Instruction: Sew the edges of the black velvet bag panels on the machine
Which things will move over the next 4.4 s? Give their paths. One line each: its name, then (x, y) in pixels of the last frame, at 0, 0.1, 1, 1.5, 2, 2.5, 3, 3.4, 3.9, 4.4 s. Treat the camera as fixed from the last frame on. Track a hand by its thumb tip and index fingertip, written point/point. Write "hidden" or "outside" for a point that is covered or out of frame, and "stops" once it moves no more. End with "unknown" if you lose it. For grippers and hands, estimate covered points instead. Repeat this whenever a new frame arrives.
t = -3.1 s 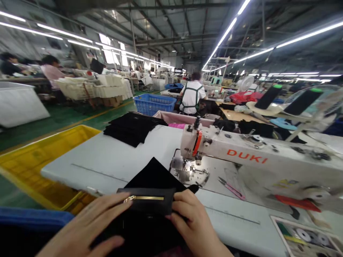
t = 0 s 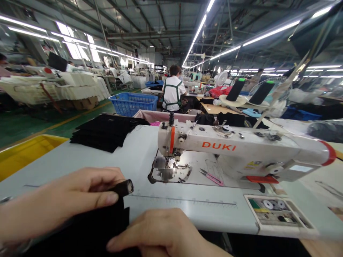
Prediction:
black velvet zippered bag panel: (94, 227) (104, 221) (133, 173) (134, 172) (135, 175) (136, 175) (139, 172) (140, 170) (141, 171) (138, 173)
left hand: (118, 193)/(116, 186) (136, 186)/(131, 182) (159, 171)/(167, 170) (160, 171)/(167, 170) (161, 169)/(168, 169) (150, 206)/(163, 189) (145, 185)/(150, 178) (143, 180)/(149, 172) (142, 184)/(148, 176) (147, 203)/(165, 195)
right hand: (135, 244)/(109, 243) (137, 239)/(121, 229) (166, 183)/(162, 182) (166, 182)/(163, 183) (165, 182)/(161, 183) (186, 175)/(181, 173) (166, 208)/(165, 199) (164, 204)/(166, 209) (166, 199)/(165, 203) (165, 205)/(163, 209)

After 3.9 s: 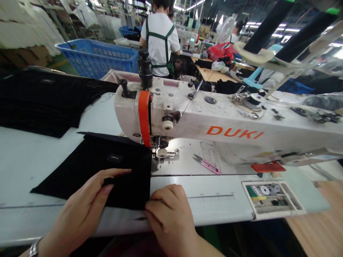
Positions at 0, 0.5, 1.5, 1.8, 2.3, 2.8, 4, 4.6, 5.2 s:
black velvet zippered bag panel: (105, 168) (103, 170) (105, 158) (104, 157) (105, 157) (104, 157) (106, 143) (105, 144) (106, 140)
left hand: (111, 184)/(122, 171) (121, 206)/(147, 192) (129, 179)/(153, 170) (132, 183)/(153, 173) (130, 197)/(146, 194) (135, 184)/(143, 179) (139, 177)/(149, 176) (138, 173)/(150, 174) (139, 165)/(150, 168)
right hand: (146, 206)/(145, 209) (145, 212)/(143, 214) (145, 194)/(143, 195) (146, 194)/(146, 198) (149, 199)/(148, 203) (148, 196)/(145, 196) (150, 186)/(146, 184) (150, 186)/(146, 186) (152, 179)/(146, 171)

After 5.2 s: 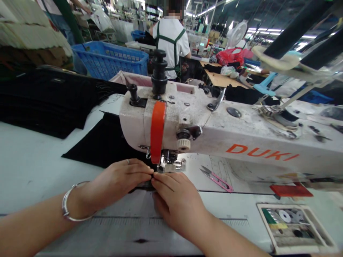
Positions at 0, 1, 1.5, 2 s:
black velvet zippered bag panel: (109, 145) (106, 131) (100, 146) (93, 165)
left hand: (142, 175)/(153, 178) (150, 156)/(155, 157) unknown
right hand: (155, 192)/(149, 183) (158, 176)/(155, 170) (172, 168)/(166, 166) (168, 165)/(166, 165)

